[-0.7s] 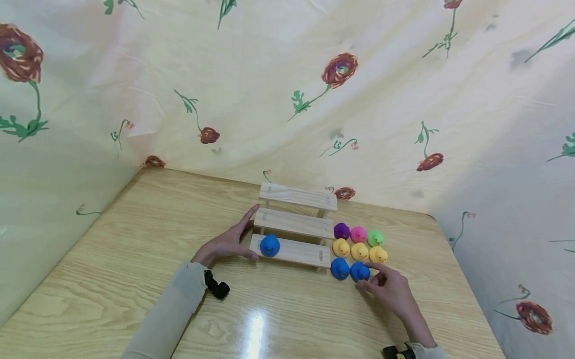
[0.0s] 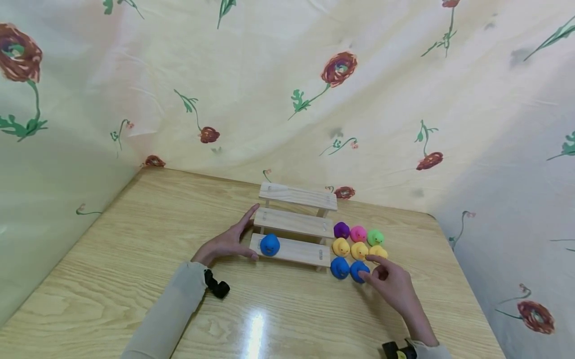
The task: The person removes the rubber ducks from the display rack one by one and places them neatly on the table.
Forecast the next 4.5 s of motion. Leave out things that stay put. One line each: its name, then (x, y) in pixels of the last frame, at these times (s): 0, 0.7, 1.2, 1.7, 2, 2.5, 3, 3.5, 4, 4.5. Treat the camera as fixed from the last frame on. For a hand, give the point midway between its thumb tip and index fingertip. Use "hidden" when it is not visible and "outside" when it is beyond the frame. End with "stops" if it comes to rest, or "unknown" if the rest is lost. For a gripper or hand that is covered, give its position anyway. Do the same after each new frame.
blue rubber duck: (270, 244) (270, 244) (270, 244) (270, 244) (270, 244) (270, 244) (270, 243) (270, 243) (280, 245) (295, 247)
right hand: (371, 265) (345, 251) (322, 243) (297, 242) (285, 243) (278, 245) (277, 245) (278, 245) (288, 246) (303, 249)

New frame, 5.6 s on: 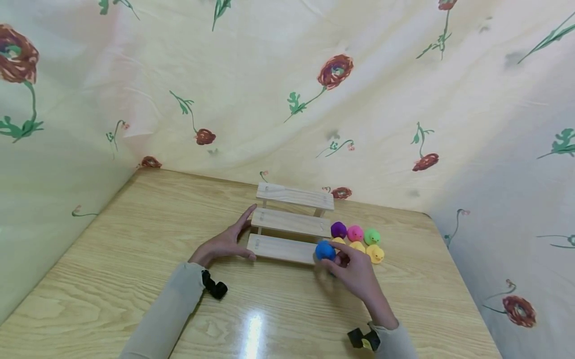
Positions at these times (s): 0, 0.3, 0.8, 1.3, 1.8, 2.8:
blue rubber duck: (325, 251) (337, 255) (355, 259) (370, 262) (377, 267) (375, 274)
right hand: (333, 254) (346, 257) (363, 259) (380, 263) (388, 268) (388, 276)

